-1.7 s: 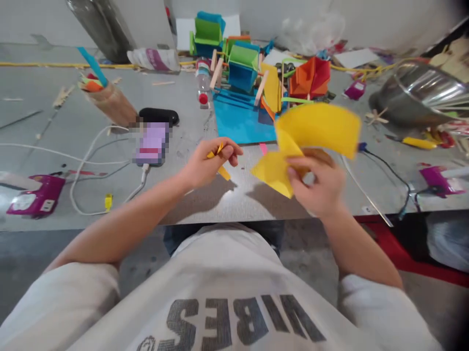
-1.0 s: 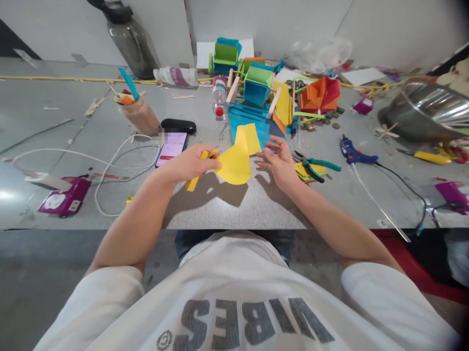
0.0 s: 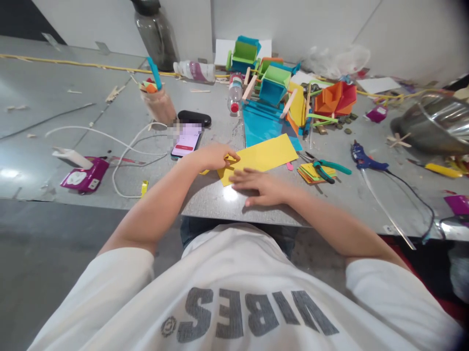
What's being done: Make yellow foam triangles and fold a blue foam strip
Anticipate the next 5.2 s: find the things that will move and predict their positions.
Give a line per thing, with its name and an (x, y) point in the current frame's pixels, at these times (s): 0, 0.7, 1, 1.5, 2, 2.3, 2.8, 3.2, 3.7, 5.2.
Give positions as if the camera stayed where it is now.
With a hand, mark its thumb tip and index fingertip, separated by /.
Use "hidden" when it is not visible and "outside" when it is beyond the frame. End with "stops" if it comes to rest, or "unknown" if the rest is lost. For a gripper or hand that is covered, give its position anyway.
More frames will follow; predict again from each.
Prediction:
wide yellow foam sheet: (259, 158) (257, 158) (241, 160) (242, 162) (238, 150) (246, 142) (252, 146) (243, 141) (243, 141) (265, 122)
narrow yellow foam strip: (207, 172) (208, 170) (205, 167) (205, 172) hidden hidden hidden (209, 163) (219, 154) (245, 169)
blue foam sheets in plastic sleeve: (264, 127) (264, 127) (264, 127) (267, 127) (268, 109) (269, 107) (266, 116) (268, 126) stops
left hand: (228, 165)/(238, 160) (230, 162)/(238, 159) (228, 164)/(232, 157) (229, 167)/(236, 158) (229, 168)/(228, 157) (242, 158)/(240, 152) (248, 149)/(248, 140) (235, 150)/(237, 145) (232, 150)/(234, 147) (254, 148)/(241, 162)
right hand: (242, 206)/(231, 188) (242, 188)/(237, 170) (272, 155)/(241, 157) (250, 149)/(255, 137) (280, 108)/(280, 108) (281, 87)/(282, 106) (260, 135)/(256, 125) (245, 148)/(245, 135) (239, 160)/(242, 147) (265, 147)/(275, 124)

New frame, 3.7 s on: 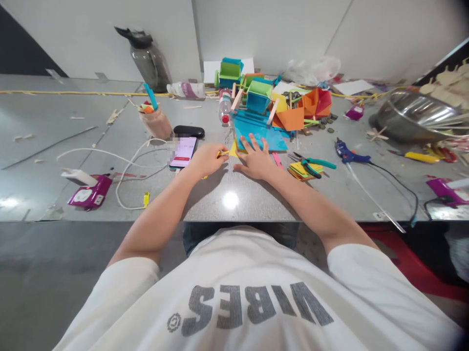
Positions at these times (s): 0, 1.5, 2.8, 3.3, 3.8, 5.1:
wide yellow foam sheet: (234, 149) (253, 129) (242, 156) stops
narrow yellow foam strip: (214, 161) (238, 173) hidden hidden hidden (243, 174)
black glasses case: (189, 132) (189, 132) (189, 132) (189, 132) (213, 128) (230, 133)
left hand: (226, 156)/(228, 153) (244, 152)/(234, 166) (237, 156)/(237, 154) (236, 156)/(236, 152) (237, 156)/(236, 149) (227, 137)/(240, 157)
right hand: (233, 165)/(235, 153) (256, 151)/(262, 129) (249, 154)/(245, 153) (212, 134)/(209, 129) (225, 136)/(220, 126) (248, 171)/(249, 168)

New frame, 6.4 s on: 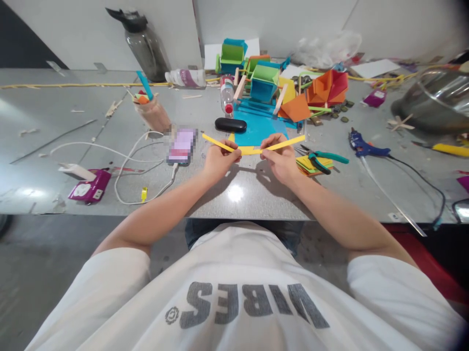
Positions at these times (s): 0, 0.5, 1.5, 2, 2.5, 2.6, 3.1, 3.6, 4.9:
narrow yellow foam strip: (250, 152) (249, 154) (248, 163) (247, 169) (247, 169) (247, 170) (246, 169) (247, 172) (238, 165)
left hand: (240, 151)/(236, 149) (236, 154)/(237, 148) (234, 165)/(240, 165) (235, 169)/(239, 172) (233, 171)/(240, 172) (233, 171)/(240, 173) (242, 159)/(246, 164) (253, 157)/(250, 160) (243, 150)/(241, 151)
right hand: (260, 151)/(269, 144) (255, 156)/(261, 154) (261, 169)/(255, 167) (251, 168)/(254, 169) (253, 170)/(255, 165) (252, 170)/(255, 165) (252, 172)/(252, 170) (251, 175)/(251, 172) (239, 180)/(238, 173)

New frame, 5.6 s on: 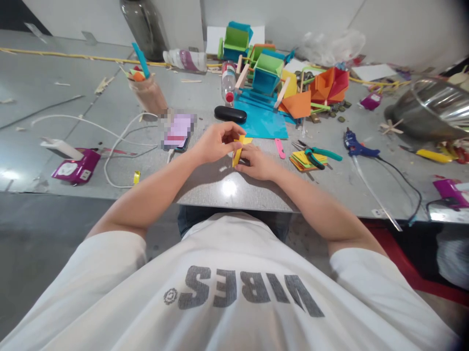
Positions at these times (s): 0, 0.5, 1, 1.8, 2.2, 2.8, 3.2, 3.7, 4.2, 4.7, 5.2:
narrow yellow foam strip: (237, 155) (238, 158) (238, 158) (238, 152) (237, 148) (235, 145) (237, 146) stops
left hand: (241, 147)/(243, 139) (243, 150)/(240, 144) (244, 152)/(241, 148) (242, 131)/(236, 135) (238, 119)/(230, 129) (235, 119)/(223, 127) (234, 115)/(218, 125) (233, 118)/(220, 127) (232, 114)/(217, 126) (234, 108)/(218, 125) (236, 120)/(219, 129)
right hand: (235, 167)/(235, 166) (239, 172)/(238, 173) (236, 170)/(238, 173) (238, 160)/(240, 153) (235, 161)/(240, 156) (238, 154)/(242, 156) (246, 147)/(250, 154) (244, 150)/(249, 157) (247, 156)/(247, 157) (247, 153)/(247, 154) (250, 151)/(253, 152)

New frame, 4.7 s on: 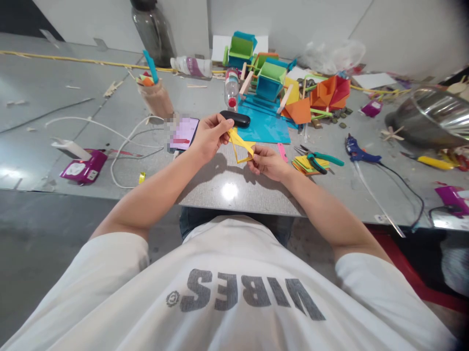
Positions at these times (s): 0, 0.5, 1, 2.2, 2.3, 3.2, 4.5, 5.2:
narrow yellow foam strip: (242, 149) (243, 151) (241, 153) (243, 153) (243, 154) (241, 155) (241, 168) (240, 169)
left hand: (239, 113)/(223, 129) (240, 124)/(224, 133) (238, 130)/(224, 128) (243, 135)/(228, 132) (243, 136)/(229, 132) (241, 143)/(231, 136) (249, 156)/(247, 150) (251, 157)/(248, 150)
right hand: (251, 157)/(250, 157) (253, 155)/(256, 156) (253, 157)/(251, 163) (256, 166)/(257, 161) (256, 166)/(257, 161) (249, 170)/(250, 168) (248, 174)/(247, 178) (249, 173)/(247, 177)

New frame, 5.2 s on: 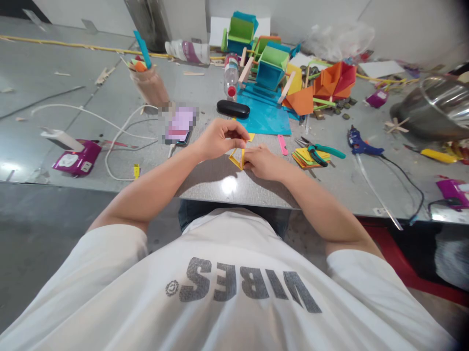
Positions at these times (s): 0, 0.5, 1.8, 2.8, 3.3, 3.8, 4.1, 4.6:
narrow yellow foam strip: (239, 161) (241, 159) (244, 155) (246, 157) (245, 155) (245, 154) (244, 153) (243, 157)
blue hot glue gun: (361, 144) (361, 144) (361, 144) (361, 144) (362, 142) (340, 122) (303, 86) (284, 128)
left hand: (249, 148)/(246, 141) (248, 151)/(250, 145) (247, 133)/(250, 145) (253, 138)/(252, 146) (252, 134)/(251, 144) (252, 134)/(251, 142) (251, 134)/(251, 143) (251, 138)/(251, 147)
right hand: (248, 165)/(245, 170) (247, 167)/(243, 170) (243, 163)/(248, 168) (394, 132)/(390, 124) (365, 154)/(363, 150) unknown

